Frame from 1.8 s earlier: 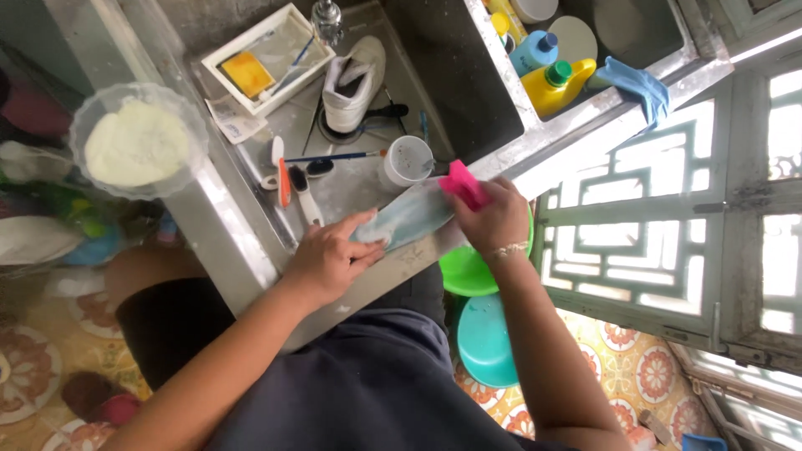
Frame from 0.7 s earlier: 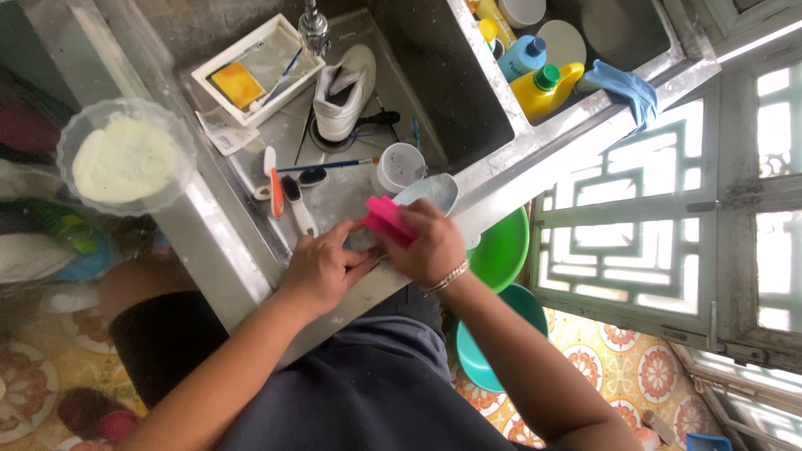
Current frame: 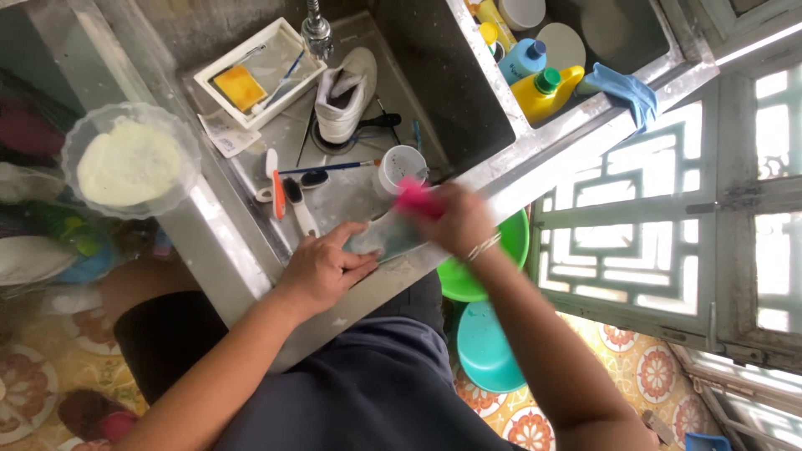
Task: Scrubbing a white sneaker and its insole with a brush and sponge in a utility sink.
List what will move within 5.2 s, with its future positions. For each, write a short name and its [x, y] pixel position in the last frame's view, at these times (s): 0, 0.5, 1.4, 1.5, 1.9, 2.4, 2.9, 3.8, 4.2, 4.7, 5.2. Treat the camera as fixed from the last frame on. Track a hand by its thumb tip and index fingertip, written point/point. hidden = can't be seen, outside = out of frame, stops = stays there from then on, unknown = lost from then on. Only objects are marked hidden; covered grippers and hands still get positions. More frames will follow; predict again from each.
pink scrub brush: [419, 200] [413, 214] [453, 198] [419, 220] [395, 248] [454, 194] [373, 241] [433, 198] [391, 241] [476, 251] [484, 223]
light blue insole: [395, 229] [387, 235] [398, 221] [390, 222] [401, 215] [394, 219] [404, 208] [390, 218] [400, 208] [400, 204] [406, 206]
left hand: [375, 268]/[375, 263] [374, 269]/[374, 263] [371, 267]/[368, 262] [372, 266]/[367, 262] [370, 266]/[365, 264] [368, 266]/[364, 264] [365, 270]/[357, 266] [369, 261]/[365, 259] [369, 264]/[361, 262] [378, 233]/[379, 218] [404, 232]/[383, 189]
right hand: [411, 209]/[429, 194] [401, 227]/[421, 220] [432, 214]/[452, 215] [408, 236]/[427, 227] [396, 251]/[412, 238] [426, 217]/[443, 215] [388, 246]/[397, 230] [417, 215]/[439, 212] [386, 245]/[408, 237] [466, 252]/[463, 243] [453, 262]/[460, 223]

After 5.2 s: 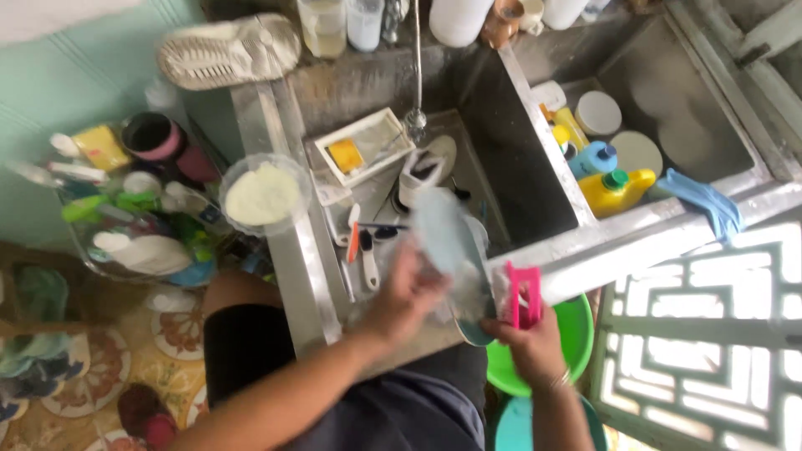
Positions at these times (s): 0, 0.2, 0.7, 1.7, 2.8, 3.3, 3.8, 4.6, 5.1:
pink scrub brush: [523, 297] [506, 295] [507, 271] [461, 266] [523, 246] [508, 244] [471, 194] [499, 223] [499, 280]
light blue insole: [454, 263] [429, 295] [424, 286] [428, 274] [478, 171] stops
white sneaker: [229, 53] [229, 53] [229, 53] [229, 53] [229, 53] [229, 53] [155, 43] [244, 160] [415, 310]
left hand: [448, 280]/[437, 242] [388, 264]/[373, 222] [385, 305]/[395, 272] [403, 302]/[409, 280] [460, 200]/[453, 181] [268, 50]/[249, 37] [149, 84]/[101, 17] [222, 213]/[153, 141] [398, 348]/[390, 284]
right hand: [487, 326]/[500, 292] [494, 334]/[492, 292] [485, 283]/[515, 262] [455, 283]/[468, 272] [512, 247]/[532, 241] [495, 251]/[525, 245] [464, 202]/[483, 190] [487, 242]/[510, 237] [492, 293]/[509, 264]

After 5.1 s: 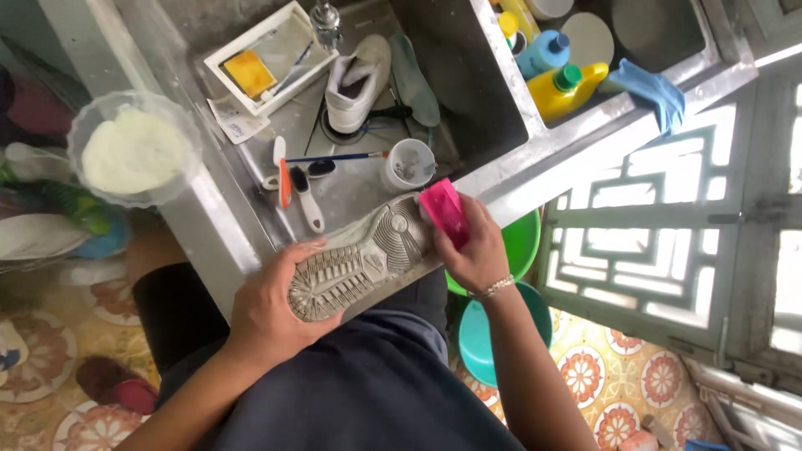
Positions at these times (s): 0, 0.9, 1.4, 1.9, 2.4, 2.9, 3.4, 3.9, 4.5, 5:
pink scrub brush: [445, 213] [405, 239] [428, 205] [400, 238] [415, 235] [453, 222] [399, 272] [418, 254] [405, 262] [370, 288]
white sneaker: [363, 257] [368, 267] [369, 266] [365, 265] [363, 265] [368, 260] [364, 255] [373, 250] [371, 241] [371, 231]
left hand: [342, 309]/[319, 245] [343, 315]/[321, 257] [345, 314]/[320, 259] [343, 315]/[319, 258] [343, 314]/[319, 256] [343, 314]/[318, 256] [344, 309]/[317, 255] [352, 307]/[319, 258] [363, 312]/[318, 257] [347, 311]/[314, 246]
right hand: [439, 228]/[453, 194] [392, 254]/[409, 242] [411, 216]/[430, 206] [394, 259]/[409, 242] [405, 249]/[422, 240] [436, 228]/[447, 224] [386, 288]/[407, 284] [403, 267]/[416, 265] [395, 275]/[406, 266] [363, 305]/[368, 288]

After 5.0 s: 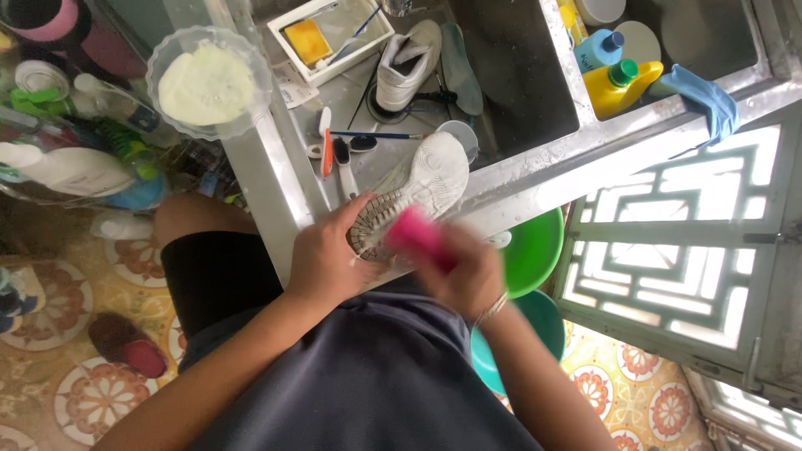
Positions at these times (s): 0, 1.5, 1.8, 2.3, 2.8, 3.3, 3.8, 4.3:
pink scrub brush: [420, 238] [398, 232] [391, 235] [375, 248] [425, 201] [399, 244] [400, 253] [422, 216]
right hand: [410, 254]/[417, 238] [392, 252]/[409, 236] [392, 256]/[404, 236] [378, 270]/[378, 241] [406, 215]/[425, 204] [388, 263]/[399, 243] [390, 266]/[407, 247] [407, 231]/[421, 212]

